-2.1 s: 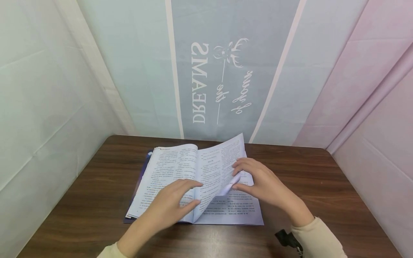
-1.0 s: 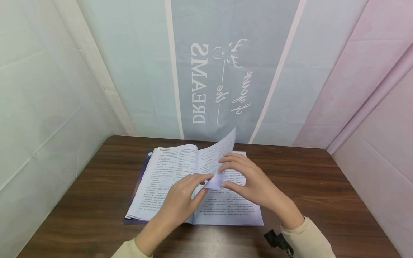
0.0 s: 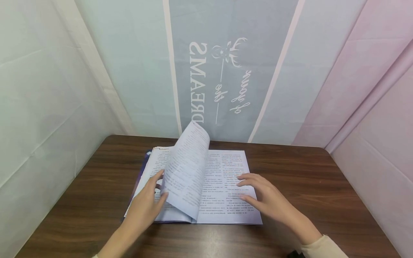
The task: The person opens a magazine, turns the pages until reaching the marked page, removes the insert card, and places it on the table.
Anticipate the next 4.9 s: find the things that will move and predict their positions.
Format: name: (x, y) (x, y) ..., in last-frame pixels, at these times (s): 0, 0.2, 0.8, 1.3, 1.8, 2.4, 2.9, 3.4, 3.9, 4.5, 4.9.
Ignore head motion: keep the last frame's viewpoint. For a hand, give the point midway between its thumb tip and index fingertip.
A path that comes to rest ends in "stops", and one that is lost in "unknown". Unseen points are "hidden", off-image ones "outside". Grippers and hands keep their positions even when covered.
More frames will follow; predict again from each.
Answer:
left hand: (166, 184) (160, 186) (146, 192) (143, 203) (143, 206) (144, 208) (144, 208) (145, 208) (171, 197) (209, 197) (210, 192)
right hand: (243, 194) (247, 198) (254, 204) (255, 209) (255, 211) (255, 210) (252, 204) (248, 193) (239, 187) (224, 184) (220, 183)

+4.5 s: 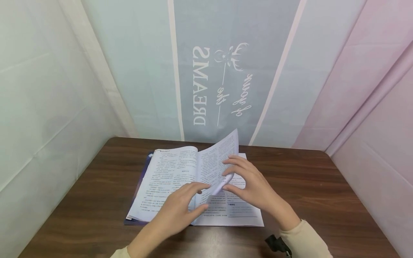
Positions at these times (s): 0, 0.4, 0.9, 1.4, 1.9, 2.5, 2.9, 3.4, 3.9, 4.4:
left hand: (212, 198) (213, 193) (193, 181) (170, 181) (155, 186) (148, 202) (147, 208) (148, 209) (148, 211) (157, 205)
right hand: (227, 185) (223, 184) (230, 185) (242, 195) (251, 205) (258, 212) (259, 214) (258, 214) (257, 207) (254, 197)

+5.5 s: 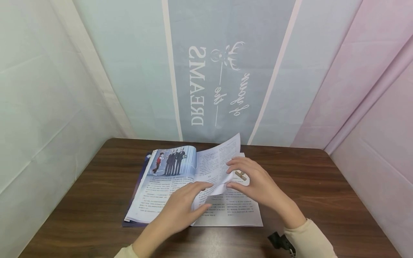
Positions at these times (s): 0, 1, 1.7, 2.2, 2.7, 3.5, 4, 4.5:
left hand: (215, 197) (204, 186) (166, 186) (155, 194) (146, 201) (145, 211) stops
right hand: (231, 182) (227, 178) (244, 193) (250, 205) (254, 212) (255, 217) (255, 212) (253, 206)

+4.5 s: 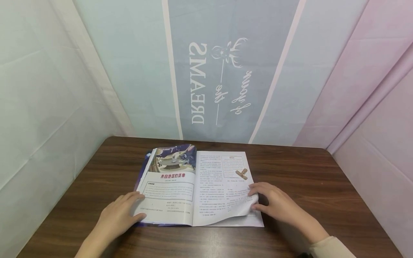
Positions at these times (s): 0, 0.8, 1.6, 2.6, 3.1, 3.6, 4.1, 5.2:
left hand: (146, 209) (192, 199) (220, 196) (182, 185) (157, 189) (145, 198) (140, 207) (141, 211)
right hand: (254, 205) (243, 190) (227, 185) (235, 189) (248, 204) (257, 212) (259, 217) (256, 211)

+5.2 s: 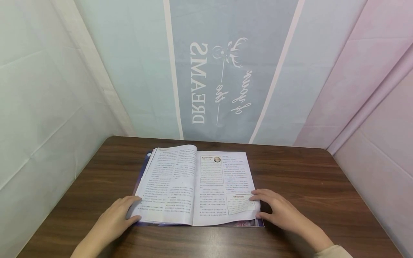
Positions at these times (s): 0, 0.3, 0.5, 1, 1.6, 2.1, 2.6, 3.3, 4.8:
left hand: (141, 212) (141, 211) (143, 208) (160, 196) (187, 196) (210, 197) (214, 190) (187, 179) (149, 194)
right hand: (257, 211) (256, 205) (254, 202) (248, 195) (236, 189) (225, 183) (220, 181) (227, 179) (256, 205)

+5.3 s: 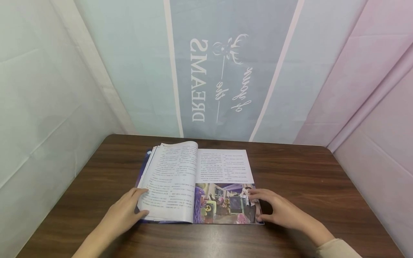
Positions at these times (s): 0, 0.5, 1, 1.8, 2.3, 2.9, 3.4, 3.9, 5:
left hand: (148, 204) (146, 203) (147, 206) (171, 199) (200, 199) (223, 192) (220, 186) (202, 180) (159, 188)
right hand: (256, 211) (257, 213) (257, 209) (254, 196) (244, 188) (232, 182) (229, 178) (237, 179) (255, 203)

